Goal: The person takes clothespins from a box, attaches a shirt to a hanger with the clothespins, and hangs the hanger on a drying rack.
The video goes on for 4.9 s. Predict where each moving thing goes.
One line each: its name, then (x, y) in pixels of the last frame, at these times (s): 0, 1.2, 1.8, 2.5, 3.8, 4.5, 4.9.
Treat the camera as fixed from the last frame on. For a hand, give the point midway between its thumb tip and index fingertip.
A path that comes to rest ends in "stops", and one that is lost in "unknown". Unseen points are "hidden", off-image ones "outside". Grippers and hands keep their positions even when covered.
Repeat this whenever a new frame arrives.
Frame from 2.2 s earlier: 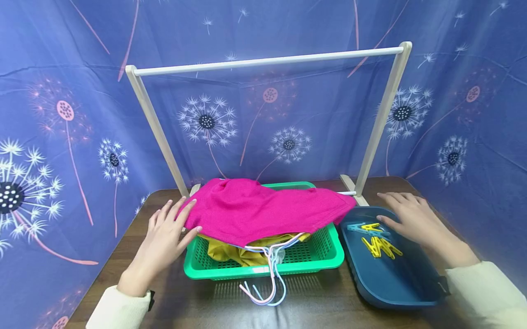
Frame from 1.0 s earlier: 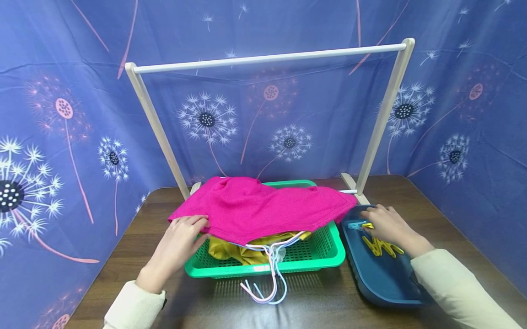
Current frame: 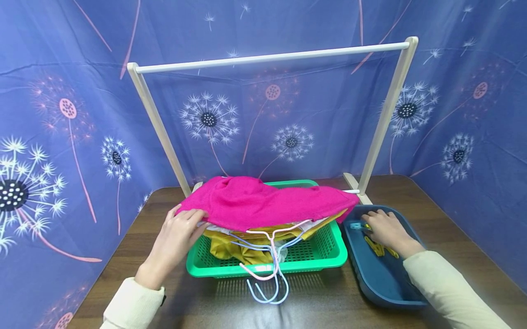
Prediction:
pink T-shirt on a pink hanger: (265, 204) (268, 194) (271, 193) (272, 189) stops
light blue clothespin: (359, 226) (358, 225) (369, 222) (372, 202) (339, 172) (330, 170) (327, 171)
left hand: (210, 224) (211, 200) (211, 192) (212, 184) stops
right hand: (371, 228) (372, 228) (376, 221) (381, 203) (354, 171) (344, 167) (342, 168)

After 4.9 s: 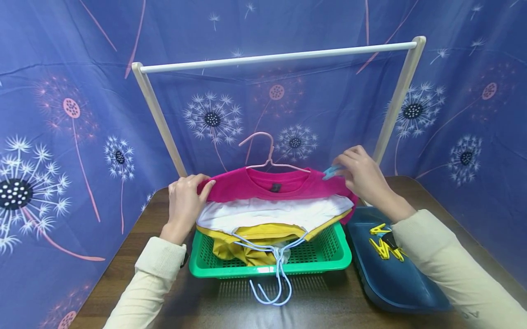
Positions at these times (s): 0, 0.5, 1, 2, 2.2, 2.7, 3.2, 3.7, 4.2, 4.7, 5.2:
left hand: (216, 182) (216, 181) (216, 181) (209, 181) (208, 182) stops
right hand: (347, 169) (342, 169) (351, 172) (379, 208) (381, 216) (384, 227) stops

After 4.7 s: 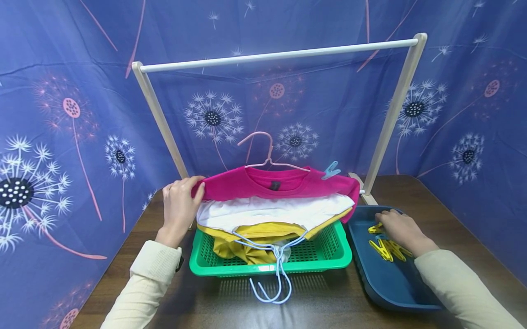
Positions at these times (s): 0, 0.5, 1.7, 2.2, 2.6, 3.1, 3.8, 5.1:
pink T-shirt on a pink hanger: (275, 186) (275, 186) (275, 186) (274, 187) (275, 187) (275, 186) (275, 186) (261, 185)
yellow clothespin: (376, 228) (376, 229) (377, 221) (381, 212) (383, 201) (375, 190) (344, 187) (267, 194)
right hand: (385, 228) (386, 229) (384, 223) (389, 210) (391, 201) (381, 192) (353, 187) (273, 195)

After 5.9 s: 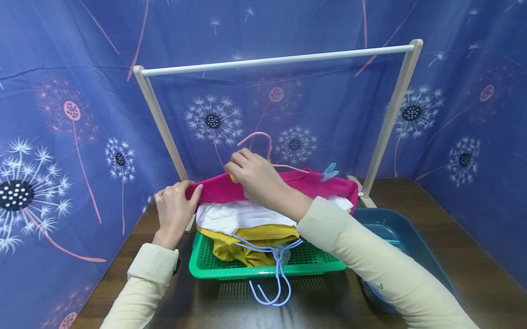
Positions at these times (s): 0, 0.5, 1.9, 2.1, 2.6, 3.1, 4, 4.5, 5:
pink T-shirt on a pink hanger: (288, 183) (284, 183) (281, 182) (281, 182) (286, 183) (249, 188) (274, 188) stops
right hand: (240, 172) (233, 168) (227, 169) (227, 171) (228, 169) (253, 177) (322, 161) (340, 170) (343, 180)

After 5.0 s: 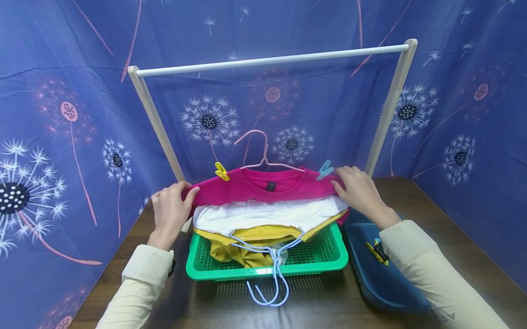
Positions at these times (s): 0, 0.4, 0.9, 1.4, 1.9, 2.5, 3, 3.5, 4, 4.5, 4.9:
pink T-shirt on a pink hanger: (270, 188) (270, 187) (271, 182) (271, 173) (272, 165) (276, 155) (285, 150) (293, 148) (302, 148) (299, 149) (297, 151)
light blue clothespin: (325, 170) (325, 171) (327, 162) (329, 151) (332, 139) (340, 124) (355, 119) (363, 117) (374, 116) (368, 117) (361, 121)
yellow clothespin: (221, 171) (222, 171) (222, 161) (223, 146) (222, 132) (228, 113) (242, 100) (252, 95) (262, 94) (258, 97) (254, 103)
left hand: (197, 190) (197, 189) (197, 181) (196, 167) (193, 154) (197, 134) (211, 119) (221, 114) (231, 113) (228, 114) (226, 124)
right hand: (339, 179) (340, 178) (343, 169) (346, 160) (349, 148) (358, 133) (372, 129) (382, 127) (394, 127) (387, 127) (381, 131)

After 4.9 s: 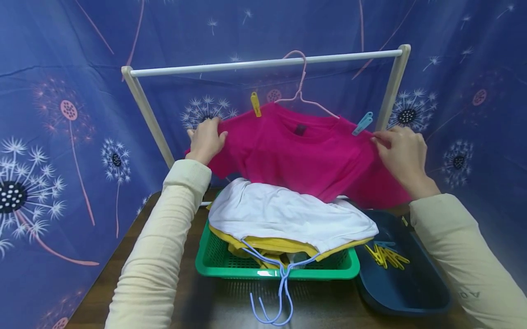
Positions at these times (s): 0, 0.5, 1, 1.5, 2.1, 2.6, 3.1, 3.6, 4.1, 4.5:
left hand: (227, 125) (230, 133) (227, 157) (234, 194) (231, 226) (229, 232) (229, 226) (228, 222) (227, 216) (229, 212)
right hand: (383, 134) (378, 132) (379, 135) (388, 146) (397, 177) (392, 201) (389, 219) (388, 229) (385, 240) (381, 246)

